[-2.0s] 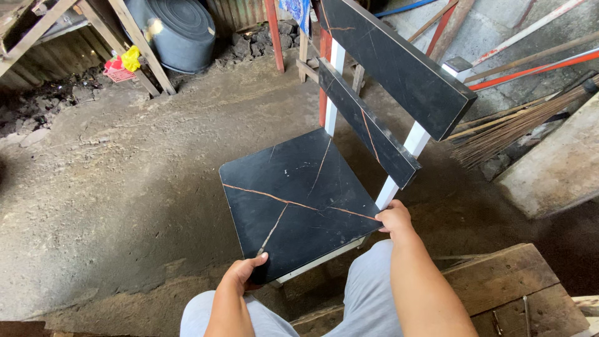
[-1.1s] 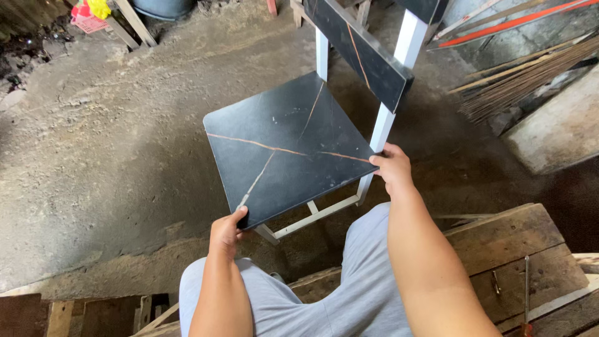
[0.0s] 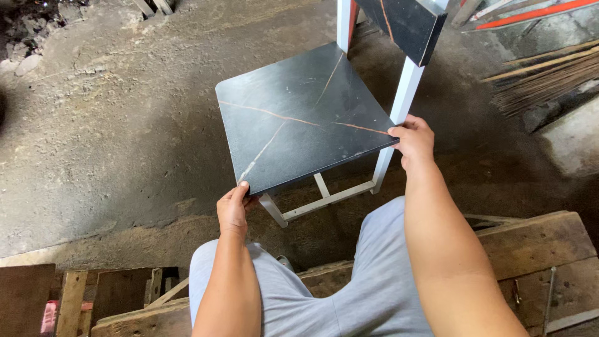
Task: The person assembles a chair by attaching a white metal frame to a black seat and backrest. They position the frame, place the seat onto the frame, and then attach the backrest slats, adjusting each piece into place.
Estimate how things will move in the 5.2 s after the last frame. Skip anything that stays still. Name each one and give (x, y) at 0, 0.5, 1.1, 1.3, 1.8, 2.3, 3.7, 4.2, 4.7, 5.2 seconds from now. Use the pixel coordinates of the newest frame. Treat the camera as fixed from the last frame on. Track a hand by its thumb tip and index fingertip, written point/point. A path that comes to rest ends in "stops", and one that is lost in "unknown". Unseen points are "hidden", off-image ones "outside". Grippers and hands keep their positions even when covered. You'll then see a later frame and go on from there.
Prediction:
white metal chair with black seat and backrest: (304, 122) (302, 118) (304, 117) (304, 117) (305, 116) (304, 114) (301, 102) (299, 102) (299, 100) (303, 99)
left hand: (244, 183)/(250, 185) (244, 180)/(250, 182) (242, 187)/(250, 179) (242, 186)/(250, 179) (243, 185)/(249, 178) (243, 182)/(249, 177) (242, 168)/(246, 165) (238, 164)/(245, 160) (239, 161)/(246, 161) (241, 157)/(248, 164)
right hand: (392, 130)/(398, 117) (393, 125)/(399, 114) (394, 125)/(400, 112) (394, 125)/(400, 112) (394, 124)/(399, 112) (393, 121)/(399, 109) (391, 104)/(396, 93) (388, 102)/(394, 92) (388, 102)/(398, 93) (362, 105)/(369, 104)

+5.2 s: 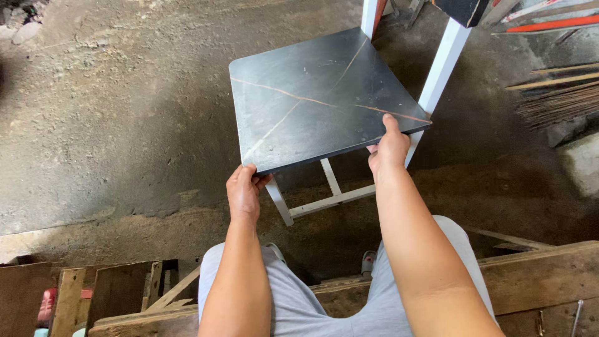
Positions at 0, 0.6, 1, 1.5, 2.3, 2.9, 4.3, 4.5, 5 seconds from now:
white metal chair with black seat and backrest: (323, 103) (323, 104) (319, 112) (322, 107) (353, 132) (351, 127) (305, 109) stops
left hand: (250, 163)/(257, 171) (249, 164)/(255, 158) (249, 171)/(255, 170) (247, 169)/(254, 163) (281, 170)/(269, 157) (297, 175)/(254, 142) (272, 152)/(241, 150) (277, 154)/(247, 152) (285, 143)/(251, 142)
right hand: (388, 115)/(394, 114) (389, 117)/(387, 114) (387, 128)/(388, 123) (397, 102)/(396, 97) (421, 115)/(429, 111) (403, 104)/(421, 101) (325, 71)/(343, 64) (328, 80)/(347, 79) (329, 81)/(349, 81)

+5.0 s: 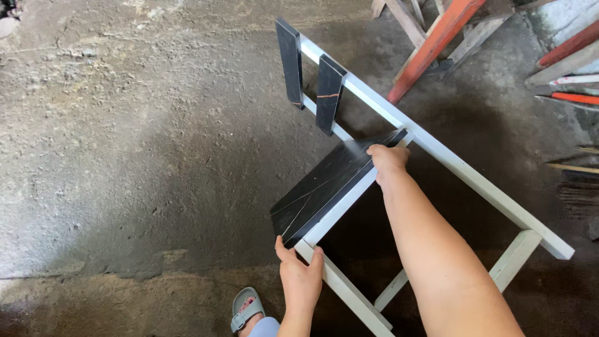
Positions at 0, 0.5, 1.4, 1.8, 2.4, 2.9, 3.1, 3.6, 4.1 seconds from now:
white metal chair with black seat and backrest: (344, 189) (341, 181) (337, 143) (334, 138) (337, 144) (328, 150) (329, 144) (320, 149) (316, 155)
left hand: (319, 247)/(274, 235) (322, 244)/(284, 220) (297, 190)/(285, 175) (300, 191)/(284, 175) (302, 189)/(282, 180) (290, 202)/(285, 173) (295, 187)/(297, 146) (310, 165)/(314, 134) (309, 160)/(323, 125)
right hand: (369, 149)/(391, 147) (370, 137)/(389, 139) (306, 246)/(332, 209) (312, 240)/(313, 210) (320, 206)/(325, 203) (324, 154)/(327, 156) (322, 149)/(323, 153) (315, 150)/(318, 152) (330, 141)/(325, 143)

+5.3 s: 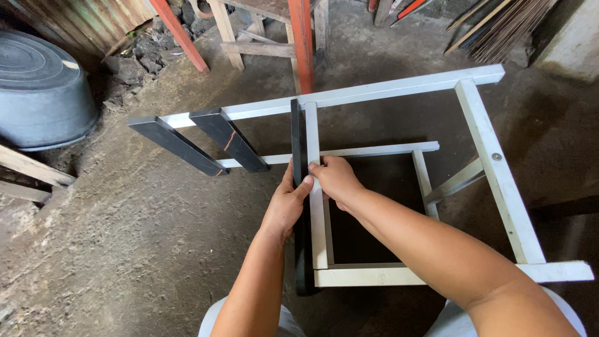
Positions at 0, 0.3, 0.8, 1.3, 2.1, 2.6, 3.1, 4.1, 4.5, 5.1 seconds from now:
white metal chair with black seat and backrest: (312, 192) (312, 194) (314, 193) (314, 190) (303, 194) (300, 194) (298, 192) (289, 191) (289, 188) (292, 186)
left hand: (311, 177)/(297, 157) (313, 177)/(299, 155) (317, 180)/(300, 157) (315, 178)/(305, 158) (305, 180)/(295, 157) (314, 182)/(291, 162) (315, 184)/(292, 165) (303, 186)/(283, 164) stops
right hand: (311, 163)/(306, 172) (309, 164)/(306, 175) (312, 165)/(310, 178) (311, 164)/(309, 173) (300, 168)/(300, 173) (296, 156)/(299, 180) (294, 155)/(294, 178) (308, 162)/(304, 168) (298, 114)/(295, 117) (308, 123)/(312, 122)

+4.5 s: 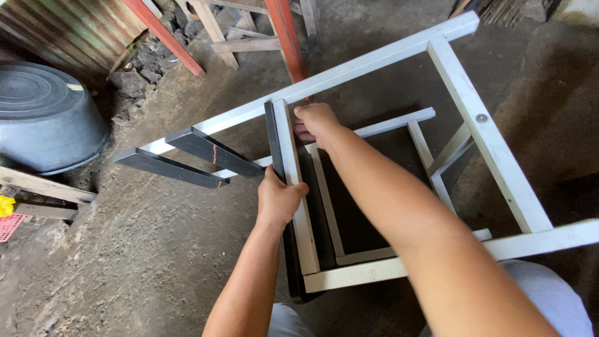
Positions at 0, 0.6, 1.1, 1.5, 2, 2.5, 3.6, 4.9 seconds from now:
white metal chair with black seat and backrest: (292, 190) (294, 188) (298, 189) (295, 186) (296, 184) (298, 181) (316, 186) (323, 184)
left hand: (303, 186)/(283, 166) (305, 185)/(282, 164) (310, 185)/(286, 170) (307, 186)/(283, 170) (308, 182)/(282, 163) (309, 178)/(282, 160) (305, 160)/(301, 156) (316, 157)/(306, 150)
right hand: (297, 108)/(295, 112) (309, 116)/(314, 114) (286, 118)/(286, 125) (281, 116)/(282, 121) (281, 112)/(283, 114) (283, 111)/(285, 112) (320, 175)/(314, 158) (319, 175)/(329, 156)

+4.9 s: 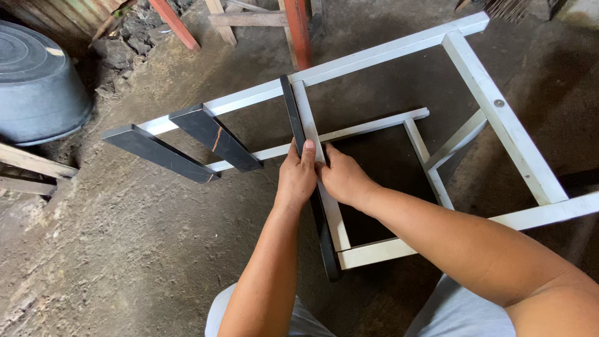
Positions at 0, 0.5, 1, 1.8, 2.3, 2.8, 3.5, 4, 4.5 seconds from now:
white metal chair with black seat and backrest: (315, 168) (321, 166) (324, 161) (318, 164) (317, 162) (319, 167) (317, 160) (319, 160) (328, 162)
left hand: (311, 140)/(300, 134) (315, 138)/(302, 135) (323, 141)/(297, 127) (310, 144)/(298, 131) (307, 141)/(300, 133) (311, 144)/(304, 136) (308, 125)/(307, 124) (308, 123)/(305, 123) (326, 137)/(309, 127)
right hand: (313, 160)/(323, 141) (322, 159)/(325, 169) (327, 156)/(329, 170) (319, 156)/(318, 163) (318, 158)/(315, 160) (323, 163)/(316, 160) (319, 157)/(315, 159) (320, 157)/(321, 160) (336, 183)/(340, 149)

